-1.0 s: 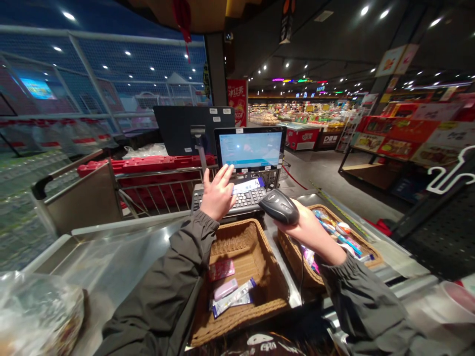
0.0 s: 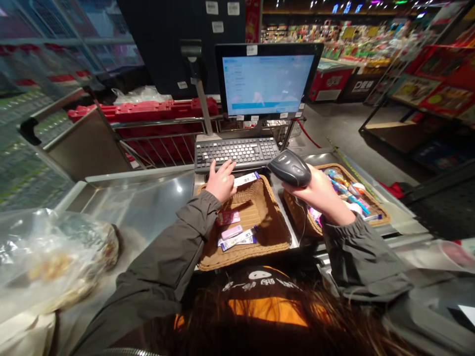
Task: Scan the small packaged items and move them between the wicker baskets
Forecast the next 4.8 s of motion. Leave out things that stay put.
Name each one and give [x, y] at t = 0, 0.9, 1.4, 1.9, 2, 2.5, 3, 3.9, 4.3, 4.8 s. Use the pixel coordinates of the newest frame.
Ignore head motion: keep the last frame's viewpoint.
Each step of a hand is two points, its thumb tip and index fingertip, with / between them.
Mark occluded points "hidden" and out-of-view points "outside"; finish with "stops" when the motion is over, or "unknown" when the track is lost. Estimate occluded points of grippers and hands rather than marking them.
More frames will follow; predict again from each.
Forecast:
black handheld barcode scanner: [290, 169] [300, 163] [369, 159] [386, 159] [386, 159] [376, 153] [331, 148] [278, 163] [274, 165] [278, 171]
white and purple slim packet: [246, 179] [232, 211] hidden hidden hidden hidden [225, 218] stops
pink rectangular packet: hidden hidden [329, 176] [332, 175] [332, 174] [338, 142] [293, 117] [227, 140] [220, 145] [237, 175]
left hand: [235, 186]/[234, 186] [237, 213]/[239, 200] [286, 196]/[288, 179] [314, 189]/[310, 177] [313, 189]/[309, 178] [305, 158]/[307, 145] [260, 143]/[263, 120] [219, 159]/[220, 135] [216, 162]/[217, 140] [229, 185]/[230, 170]
right hand: [285, 185]/[286, 171] [293, 178]/[294, 168] [352, 173]/[355, 165] [372, 171]/[376, 161] [372, 171]/[377, 161] [365, 165]/[367, 155] [321, 163]/[322, 146] [274, 178]/[273, 166] [269, 181]/[269, 171] [274, 187]/[275, 172]

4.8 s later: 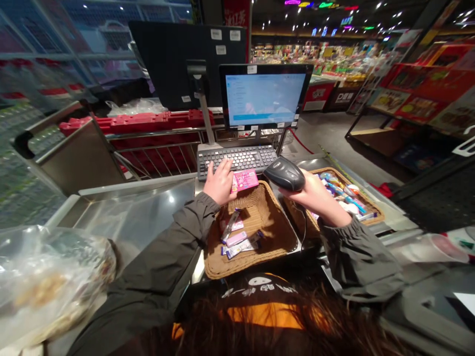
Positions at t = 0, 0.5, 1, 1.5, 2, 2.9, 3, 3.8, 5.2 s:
black handheld barcode scanner: [284, 175] [297, 178] [338, 168] [394, 163] [388, 164] [376, 156] [366, 155] [294, 164] [290, 180]
pink rectangular packet: [246, 180] [248, 211] hidden hidden hidden hidden hidden [239, 220] [239, 220]
yellow and blue carded packet: hidden hidden hidden hidden hidden [301, 157] [297, 150] [246, 141] [243, 176]
left hand: [234, 191]/[235, 176] [241, 217]/[241, 209] [259, 221]/[257, 207] [305, 193]/[299, 189] [297, 183]/[294, 183] [291, 166]/[289, 161] [284, 160]/[284, 154] [236, 155]/[234, 147] [235, 186]/[233, 180]
right hand: [281, 190]/[280, 176] [296, 193]/[293, 183] [332, 185]/[329, 172] [379, 178]/[378, 171] [378, 176]/[379, 168] [363, 168]/[366, 158] [355, 167]/[357, 155] [292, 178]/[287, 156] [285, 196]/[285, 181]

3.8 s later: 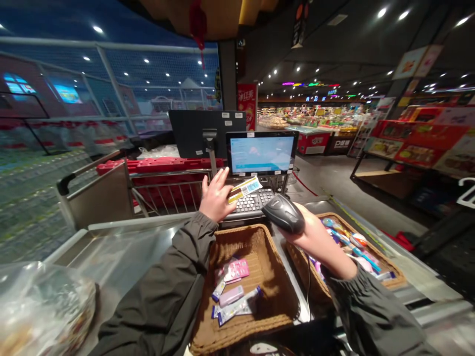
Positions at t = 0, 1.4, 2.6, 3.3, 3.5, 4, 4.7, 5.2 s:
black handheld barcode scanner: [284, 214] [282, 229] [379, 213] [380, 211] [365, 210] [319, 211] [281, 214] [282, 221]
yellow and blue carded packet: [244, 189] [241, 220] hidden hidden hidden [250, 300] stops
slim printed packet with purple ends: hidden hidden hidden [318, 224] [310, 214] [283, 193] [256, 188] [253, 198]
left hand: [234, 201]/[233, 194] [233, 230]/[231, 223] [305, 247]/[298, 236] [309, 225]/[308, 224] [300, 213]/[301, 213] [268, 196]/[268, 193] [243, 193]/[241, 188] [240, 202]/[238, 196]
right hand: [283, 228]/[278, 206] [278, 246]/[278, 229] [365, 228]/[366, 215] [370, 224]/[371, 216] [358, 223]/[358, 212] [315, 224]/[313, 202] [280, 229]/[274, 204] [278, 236]/[278, 209]

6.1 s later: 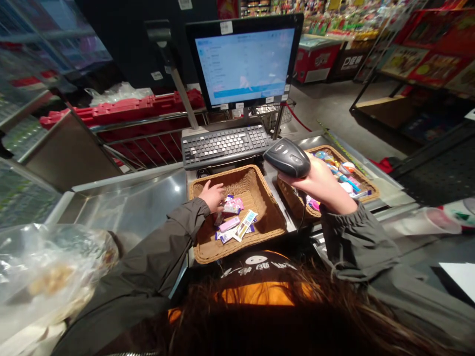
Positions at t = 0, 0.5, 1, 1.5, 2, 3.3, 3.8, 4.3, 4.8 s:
black handheld barcode scanner: [287, 159] [371, 151] [396, 156] [391, 151] [374, 150] [275, 148] [274, 161] [271, 175] [305, 170]
slim printed packet with purple ends: [229, 206] hidden hidden hidden hidden [216, 218] [216, 218] hidden hidden
white and purple slim packet: hidden hidden [311, 185] [311, 185] [307, 169] [229, 119] [234, 143] [236, 184] [242, 198]
left hand: [221, 209]/[223, 204] [274, 195]/[271, 181] [308, 183]/[304, 180] [307, 175]/[302, 174] [300, 177]/[296, 175] [211, 136]/[211, 133] [218, 158]/[219, 153] [229, 197]/[225, 192] [248, 202]/[243, 193]
right hand: [281, 176]/[280, 161] [350, 167]/[355, 158] [376, 170]/[380, 160] [374, 164]/[379, 151] [358, 163]/[365, 148] [272, 163]/[268, 144] [270, 177]/[270, 160] [269, 191]/[269, 182] [297, 184]/[300, 173]

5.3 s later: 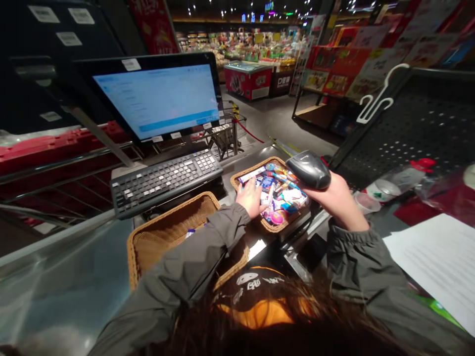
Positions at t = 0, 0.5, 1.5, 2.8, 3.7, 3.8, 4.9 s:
black handheld barcode scanner: [309, 170] [301, 162] [273, 156] [206, 202] [233, 190] [235, 189] hidden
white packet with blue-purple ends: hidden [268, 187] [216, 139] [121, 182] [174, 207] [184, 215] hidden
left hand: [266, 206]/[262, 188] [266, 199]/[266, 195] [201, 160]/[201, 155] [126, 197]/[126, 191] [170, 219]/[168, 220] [178, 226]/[176, 226] [230, 233]/[228, 218]
right hand: [297, 186]/[301, 173] [295, 174]/[295, 165] [267, 173]/[265, 148] [209, 221]/[197, 199] [231, 209]/[230, 194] [233, 208]/[233, 195] unknown

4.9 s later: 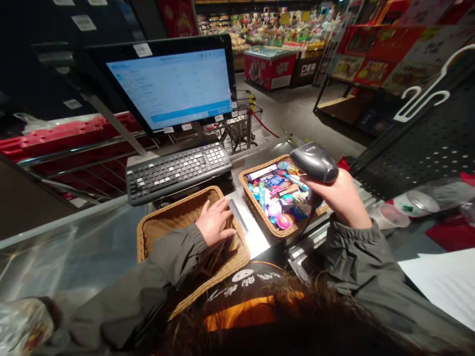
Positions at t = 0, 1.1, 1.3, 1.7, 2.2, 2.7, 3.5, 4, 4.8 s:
black handheld barcode scanner: hidden [314, 166] [283, 172] [238, 188] [215, 205] [218, 205] [219, 209] [282, 181] [316, 171]
long pink pen-like item: hidden [269, 167] [233, 157] [153, 168] [114, 182] [135, 204] [165, 244] [175, 238] [194, 225]
left hand: [233, 231]/[233, 216] [246, 170]/[245, 177] [211, 168]/[210, 172] [145, 183]/[145, 185] [117, 194]/[121, 194] [138, 206]/[140, 207] [171, 233]/[177, 235] [198, 231]/[198, 222] [276, 208]/[277, 210]

